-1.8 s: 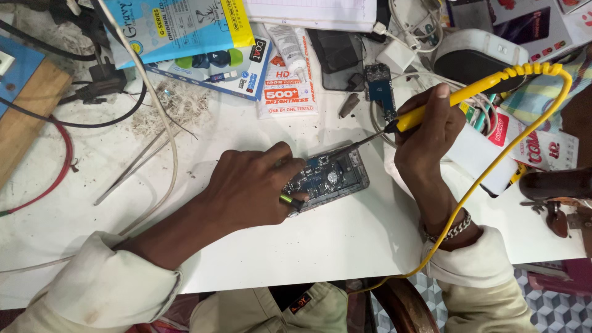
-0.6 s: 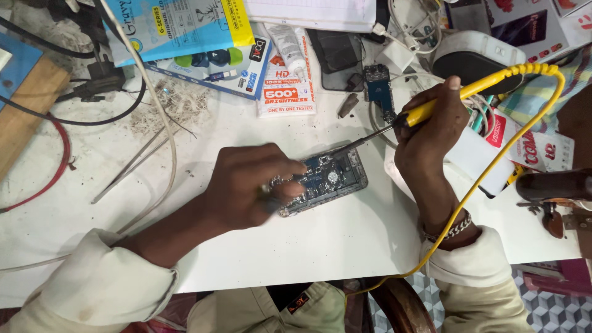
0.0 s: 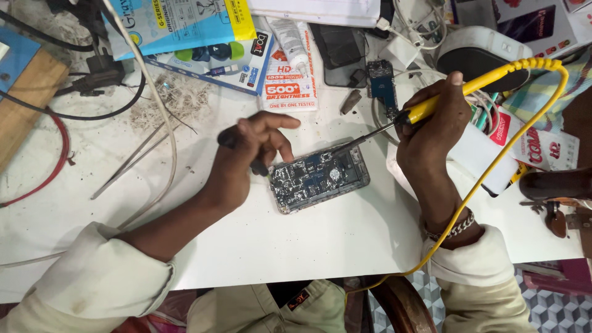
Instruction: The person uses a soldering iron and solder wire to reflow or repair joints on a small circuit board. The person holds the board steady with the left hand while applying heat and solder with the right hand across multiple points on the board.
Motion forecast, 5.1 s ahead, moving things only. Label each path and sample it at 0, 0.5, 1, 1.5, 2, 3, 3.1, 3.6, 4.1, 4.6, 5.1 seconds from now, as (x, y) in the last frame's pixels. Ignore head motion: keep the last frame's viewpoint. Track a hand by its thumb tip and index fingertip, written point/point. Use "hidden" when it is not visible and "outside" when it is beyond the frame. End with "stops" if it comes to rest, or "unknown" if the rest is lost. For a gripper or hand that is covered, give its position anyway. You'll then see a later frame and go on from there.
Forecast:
yellow soldering iron: (442, 101) (441, 101) (440, 101) (440, 101) (440, 102) (438, 114) (438, 115) (435, 127) (434, 133) (430, 136) (426, 139)
black and green precision screwdriver: (246, 155) (257, 152) (262, 144) (264, 151) (267, 158) (266, 167) (267, 168) (268, 175) (277, 183) (255, 167) (256, 137)
opened phone with exposed circuit board: (319, 178) (319, 178) (319, 178) (319, 178) (319, 178) (312, 176) (312, 176) (313, 176) (312, 176) (310, 175) (304, 176)
left hand: (240, 120)/(296, 130) (273, 134)/(292, 134) (264, 129)/(285, 134) (279, 150)/(289, 149) (284, 157)/(292, 153) (282, 163)/(288, 160) (282, 163)/(287, 162) (284, 165)/(288, 162) (282, 176)/(291, 170) (279, 162)/(283, 149) (270, 135)/(272, 114)
right hand: (463, 75)/(426, 104) (465, 75)/(426, 104) (465, 75)/(426, 103) (465, 75)/(427, 102) (463, 75)/(425, 102) (453, 92)/(410, 120) (451, 93)/(409, 121) (445, 104)/(413, 127) (449, 116)/(410, 131) (457, 122)/(415, 133) (464, 122)/(421, 129)

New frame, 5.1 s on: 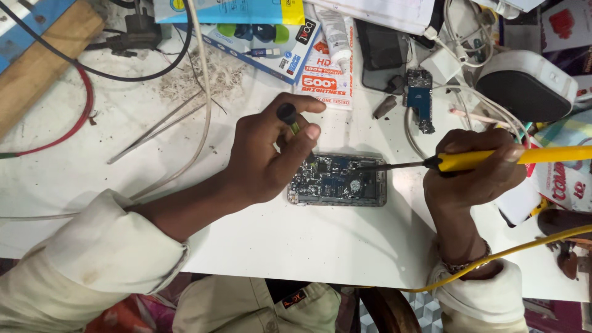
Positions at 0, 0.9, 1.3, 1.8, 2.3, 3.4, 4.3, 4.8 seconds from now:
black and green precision screwdriver: (297, 130) (278, 82) (296, 93) (298, 106) (311, 120) (314, 139) (311, 152) (315, 155)
left hand: (313, 131)/(318, 109) (291, 104)/(285, 72) (299, 107)/(303, 96) (298, 115)/(305, 102) (308, 133)/(314, 117) (304, 146)/(314, 138) (301, 167)/(311, 158) (302, 167)/(316, 157)
right hand: (522, 149)/(465, 148) (521, 144)/(464, 148) (523, 144)/(460, 150) (523, 146)/(460, 152) (518, 147)/(456, 150) (510, 144)/(453, 152) (489, 148)/(446, 154) (444, 156)/(421, 157)

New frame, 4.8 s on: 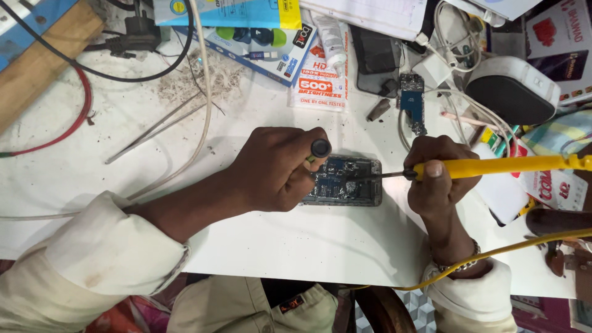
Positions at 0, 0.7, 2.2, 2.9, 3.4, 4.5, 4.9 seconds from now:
yellow soldering iron: (455, 168) (459, 172) (464, 174) (470, 179) (472, 179) (462, 175) (459, 166)
black and green precision screwdriver: (314, 157) (315, 142) (332, 145) (326, 144) (327, 151) stops
left hand: (301, 170)/(314, 160) (318, 150)/(316, 154) (337, 147)/(353, 120) (327, 142)/(340, 118) (330, 147)/(344, 126) (337, 150)/(350, 127) (337, 156)/(352, 126)
right hand: (438, 158)/(416, 160) (434, 160)/(414, 165) (437, 166)/(420, 172) (449, 174)/(424, 176) (483, 189)/(426, 176) (466, 179)/(417, 172) (451, 162)/(411, 166)

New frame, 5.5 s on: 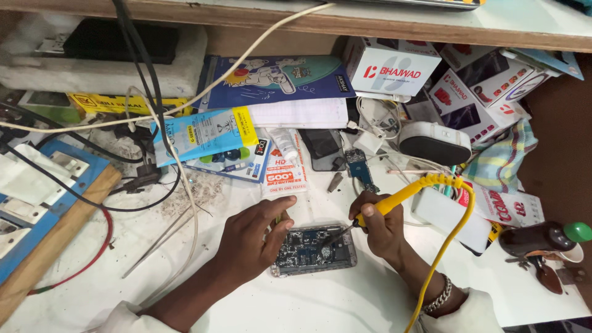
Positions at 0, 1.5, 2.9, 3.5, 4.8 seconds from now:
black and green precision screwdriver: (278, 222) (271, 238) (276, 228) (274, 227) (265, 224)
left hand: (290, 223)/(292, 200) (295, 234)/(304, 208) (281, 225)/(292, 210) (285, 232)/(278, 218) (276, 225)/(264, 215)
right hand: (367, 204)/(354, 219) (384, 207)/(369, 211) (383, 205)/(369, 211) (380, 201)/(370, 210) (373, 203)/(365, 214)

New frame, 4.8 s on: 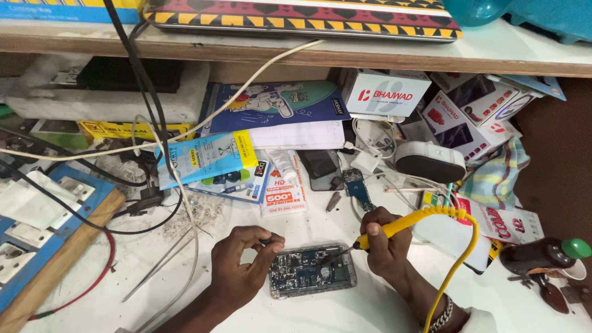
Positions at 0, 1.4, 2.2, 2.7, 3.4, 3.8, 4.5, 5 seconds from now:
yellow soldering iron: (388, 230) (388, 230) (397, 213) (385, 221) (373, 243) (371, 250) (373, 243) (374, 242)
black and green precision screwdriver: (266, 243) (268, 242) (276, 219) (266, 220) (262, 249) (263, 255) (262, 244) (261, 247)
left hand: (277, 244)/(265, 235) (277, 246)/(266, 237) (275, 222)/(268, 215) (270, 216)/(261, 203) (270, 250)/(256, 241) (277, 255)/(263, 246) (273, 245)/(259, 236) (268, 243)/(258, 236)
right hand: (372, 221)/(365, 232) (374, 221)/(366, 232) (388, 204)/(377, 215) (382, 212)/(376, 220) (362, 232)/(361, 240) (359, 236)/(360, 241) (368, 234)/(363, 242) (367, 232)/(364, 239)

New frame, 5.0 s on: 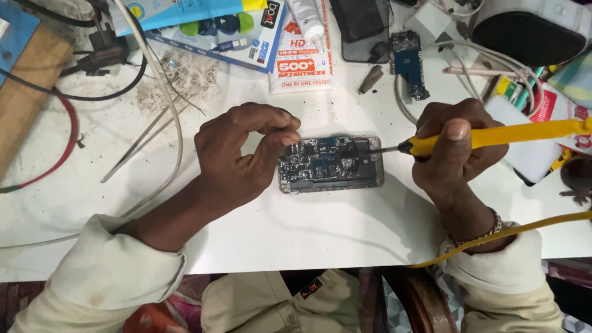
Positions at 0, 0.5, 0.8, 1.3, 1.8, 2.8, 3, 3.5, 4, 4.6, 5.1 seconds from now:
yellow soldering iron: (457, 142) (457, 146) (458, 143) (460, 144) (457, 143) (468, 130) (468, 135) (464, 134) (462, 134) (473, 137) (463, 140)
black and green precision screwdriver: (284, 135) (281, 136) (282, 129) (278, 129) (291, 137) (305, 150) (313, 150) (296, 147) (288, 148) (292, 148) (281, 141)
opened phone with exposed circuit board: (330, 164) (330, 164) (330, 164) (330, 164) (330, 164) (330, 164) (330, 164) (330, 164) (330, 164) (351, 166) (323, 170)
left hand: (295, 130)/(281, 118) (287, 126)/(277, 119) (285, 123)/(273, 116) (281, 123)/(272, 115) (299, 142)/(294, 133) (296, 148)/(308, 136) (298, 155)/(320, 148) (297, 146)/(287, 139) (287, 141)/(271, 129) (291, 135)/(287, 132) (282, 136)/(283, 140)
right hand: (458, 127)/(433, 134) (457, 134)/(435, 141) (461, 130)/(435, 137) (460, 132)/(436, 140) (457, 130)/(432, 138) (455, 121)/(427, 135) (457, 123)/(427, 134) (457, 121)/(426, 135) (458, 122)/(428, 136) (477, 123)/(447, 136) (477, 123)/(442, 139)

